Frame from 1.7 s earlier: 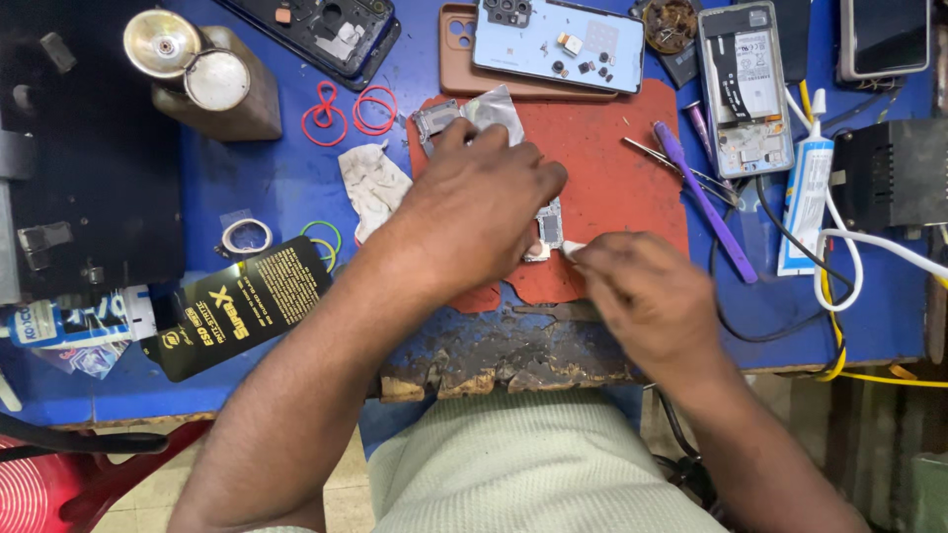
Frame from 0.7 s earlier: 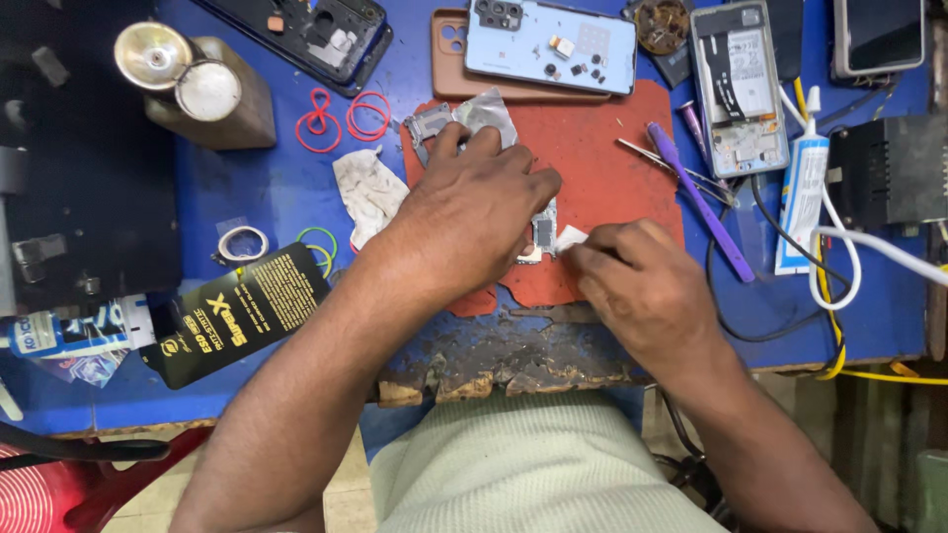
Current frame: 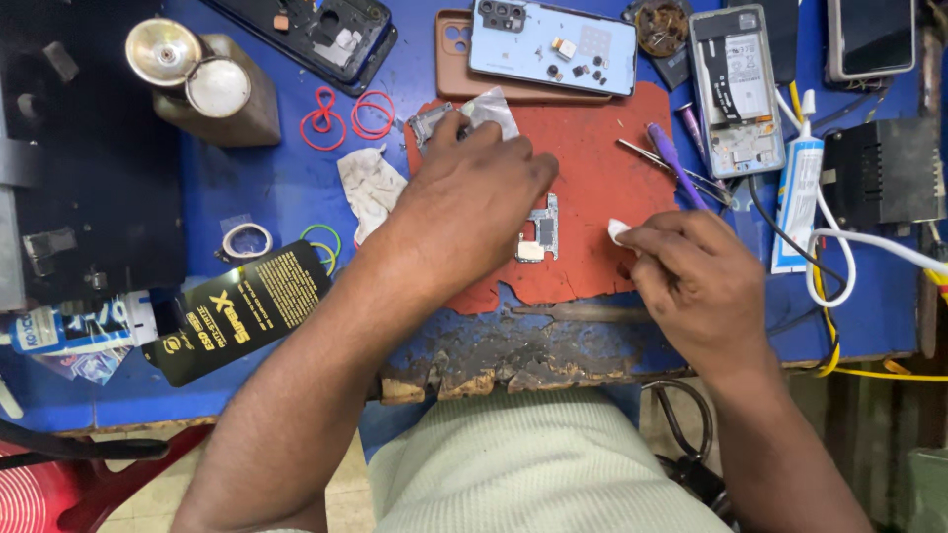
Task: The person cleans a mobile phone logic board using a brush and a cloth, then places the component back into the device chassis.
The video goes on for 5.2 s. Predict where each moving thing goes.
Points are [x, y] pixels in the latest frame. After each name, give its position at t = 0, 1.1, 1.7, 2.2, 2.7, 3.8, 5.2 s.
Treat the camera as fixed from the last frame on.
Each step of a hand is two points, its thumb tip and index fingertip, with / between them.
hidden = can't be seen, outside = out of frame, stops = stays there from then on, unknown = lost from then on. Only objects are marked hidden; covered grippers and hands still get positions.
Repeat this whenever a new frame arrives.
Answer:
phone logic board: [542, 231] [542, 234] [541, 254] stops
small white cleaning cloth: [618, 231] [617, 260] stops
purple toothbrush: [681, 175] [689, 211] [642, 212] [657, 207] [655, 210] [624, 214] [645, 201]
left hand: [519, 214]/[538, 187] [515, 267]/[533, 184] [514, 251]/[550, 225] [517, 234]/[554, 225] [513, 235]/[552, 221] [530, 255]/[557, 220] [507, 251]/[549, 198]
right hand: [639, 254]/[625, 236] [694, 216]/[694, 197] [618, 228]/[612, 233] [605, 224]/[607, 234] [609, 232]/[605, 236] [602, 227]/[597, 236] [610, 216]/[605, 222]

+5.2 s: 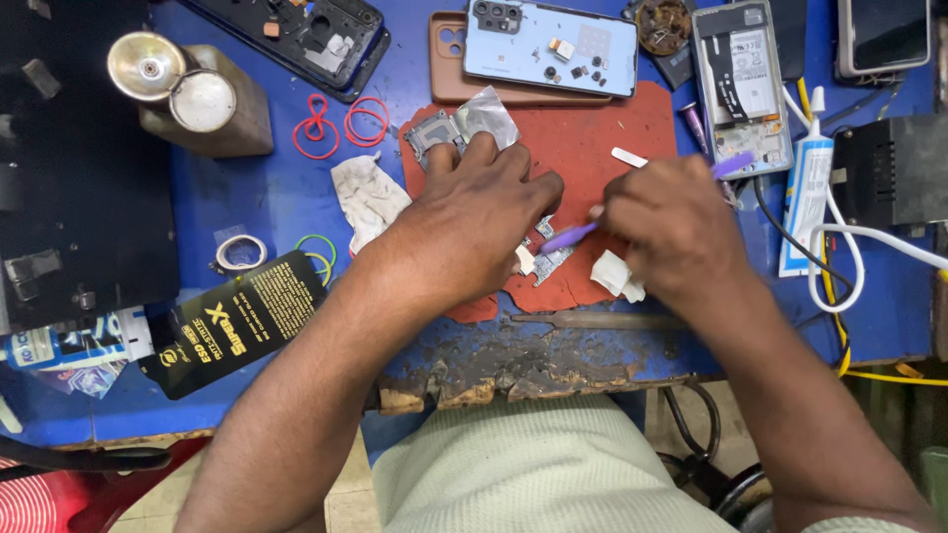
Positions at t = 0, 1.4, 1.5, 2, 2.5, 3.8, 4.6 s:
phone logic board: [544, 255] [553, 237] [550, 239] [551, 236] [546, 236] [554, 236] [554, 238]
small white cleaning cloth: [615, 274] [601, 261] [573, 240] [547, 250] [548, 250] [553, 268] [558, 261]
purple toothbrush: [646, 203] [719, 184] stops
left hand: [507, 254]/[549, 200] [525, 276]/[536, 182] [524, 274]/[534, 185] [523, 268]/[536, 182] [527, 271]/[539, 183] [528, 269]/[541, 186] [524, 272]/[537, 178]
right hand: [611, 217]/[607, 223] [608, 256]/[603, 237] [601, 245]/[596, 226] [574, 280]/[557, 241] [552, 286]/[556, 232] [573, 280]/[562, 250] [581, 276]/[567, 256]

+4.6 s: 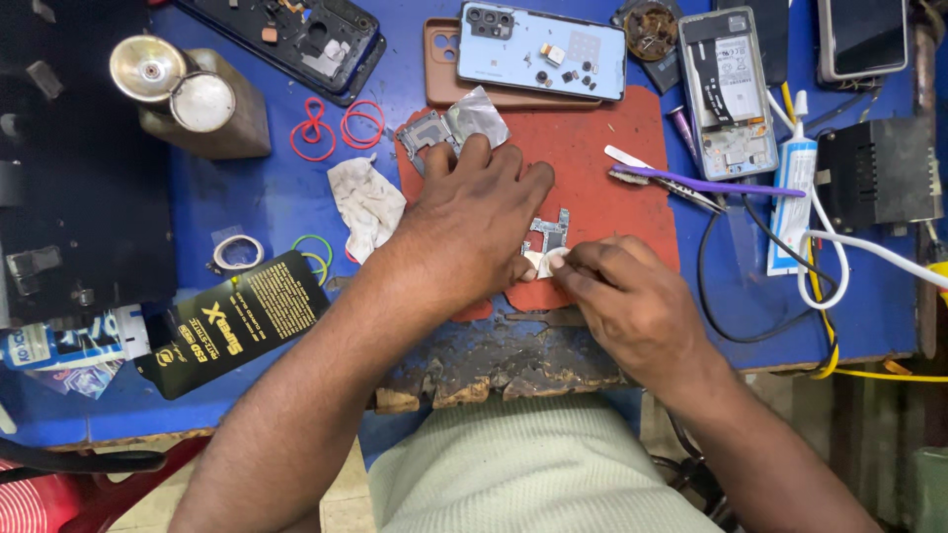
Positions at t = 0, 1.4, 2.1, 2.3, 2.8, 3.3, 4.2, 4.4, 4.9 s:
small white cleaning cloth: [552, 261] [543, 248] [552, 262] [551, 259] [615, 226] [599, 271] [571, 252] [567, 257] [547, 260]
right hand: [575, 278]/[562, 258] [562, 274]/[545, 246] [577, 282]/[563, 261] [573, 280]/[558, 262] [654, 249]/[656, 234] [607, 267]/[612, 264] [580, 259]/[581, 245] [577, 271]/[579, 250] [567, 262]/[571, 251]

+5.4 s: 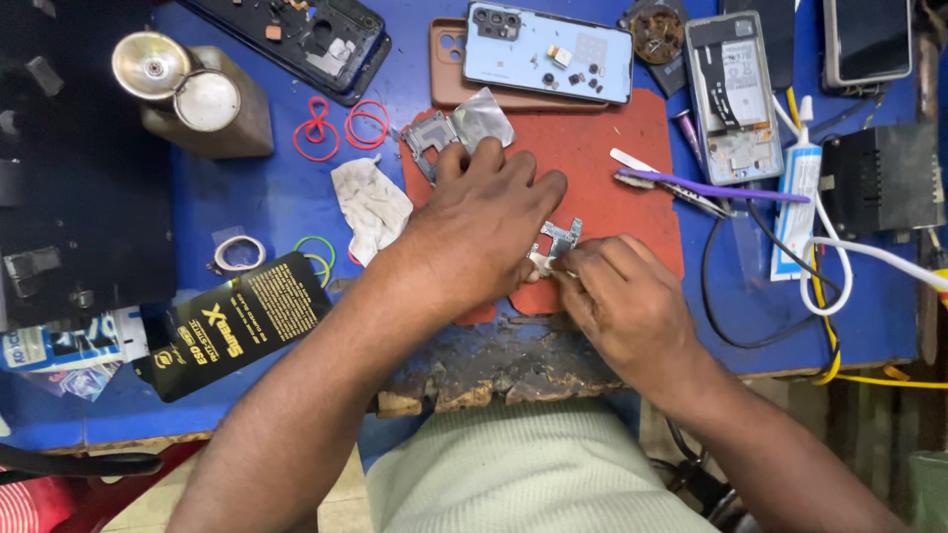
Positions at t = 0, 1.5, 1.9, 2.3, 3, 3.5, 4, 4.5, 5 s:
phone logic board: [554, 244] [542, 243] [556, 241] [556, 244] [558, 241] [567, 210] [591, 150] [601, 134] [604, 139]
small white cleaning cloth: [547, 265] [568, 236] [568, 266] [595, 230] [615, 254] [648, 248] [643, 258] stops
left hand: [530, 268]/[548, 186] [532, 268]/[550, 190] [527, 268]/[547, 185] [530, 270]/[549, 189] [524, 271]/[546, 188] [535, 240]/[553, 170] [556, 139]/[582, 83] [571, 173]/[595, 76] [570, 180]/[586, 97]
right hand: [565, 264]/[567, 255] [570, 251]/[575, 234] [570, 261]/[577, 248] [581, 248]/[588, 235] [609, 259]/[617, 247] [686, 257]/[659, 235] [604, 187]/[594, 89] [618, 185]/[632, 101] [617, 184]/[632, 104]

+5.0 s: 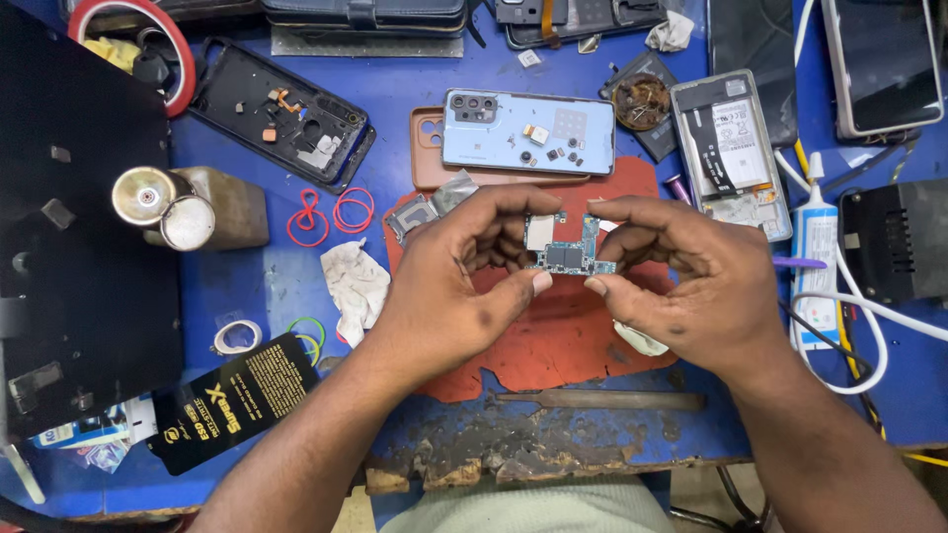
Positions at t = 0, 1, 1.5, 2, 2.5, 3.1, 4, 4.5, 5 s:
phone logic board: [567, 247] [566, 247] [564, 298] [521, 300] [505, 305] [527, 307] stops
open phone chassis with battery: [730, 157] [730, 157] [730, 157] [730, 157] [730, 157] [730, 157] [724, 142] [720, 135] [745, 118]
small black speaker module: [713, 90] [713, 90] [713, 90] [713, 90] [713, 90] [713, 90] [713, 90] [711, 83] [710, 57]
left hand: [542, 281]/[552, 204] [544, 281]/[551, 207] [491, 183]/[503, 151] [295, 252]/[303, 246] [322, 423]/[335, 397] [329, 452]/[358, 426] [458, 213]/[517, 173] [461, 216]/[510, 181] [468, 230]/[515, 187]
right hand: [598, 278]/[605, 203] [596, 280]/[598, 207] [603, 326]/[575, 267] [564, 334]/[535, 281] [549, 349]/[521, 288] [632, 232]/[629, 220] [681, 221]/[766, 95] [685, 216]/[772, 81] [709, 193]/[832, 51]

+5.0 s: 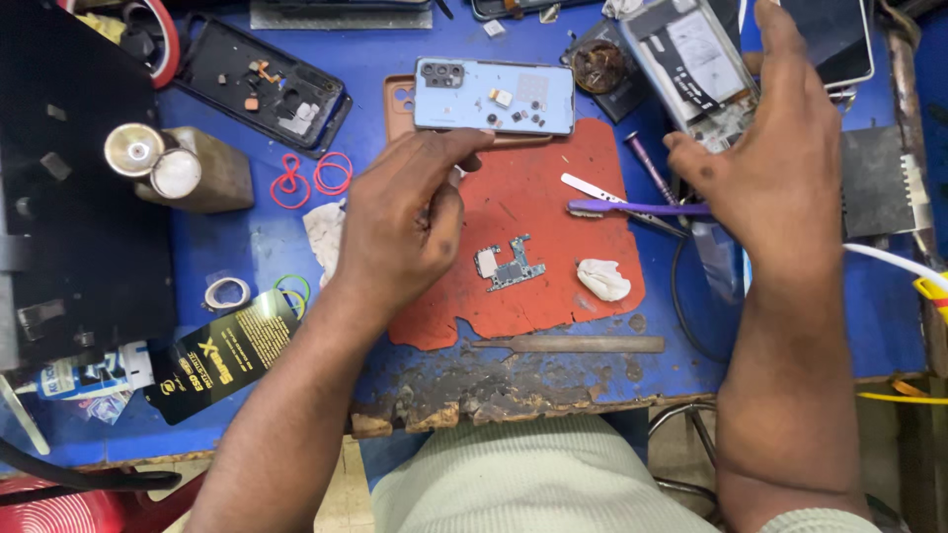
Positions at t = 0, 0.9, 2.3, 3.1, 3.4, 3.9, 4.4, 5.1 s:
phone logic board: [508, 265] [498, 270] [556, 109] stops
open phone chassis with battery: [696, 71] [397, 75] [489, 118] [519, 125] [517, 125] [515, 132] [459, 115] [473, 125]
small black speaker module: [658, 13] [372, 144] [480, 223] [490, 231] [489, 230] [487, 237] [551, 167] hidden
left hand: [443, 181]/[481, 134] [396, 132]/[363, 87] [465, 152]/[478, 105] [488, 167]/[498, 115] [490, 164]/[494, 111] [481, 163]/[495, 118] [416, 130]/[447, 84] [427, 142]/[486, 115]
right hand: [671, 148]/[766, 2] [524, 294]/[497, 250] [500, 239]/[514, 194] [501, 247]/[524, 208] [501, 242]/[525, 210] [531, 218]/[517, 215] [586, 178]/[586, 164] [541, 192]/[553, 181]

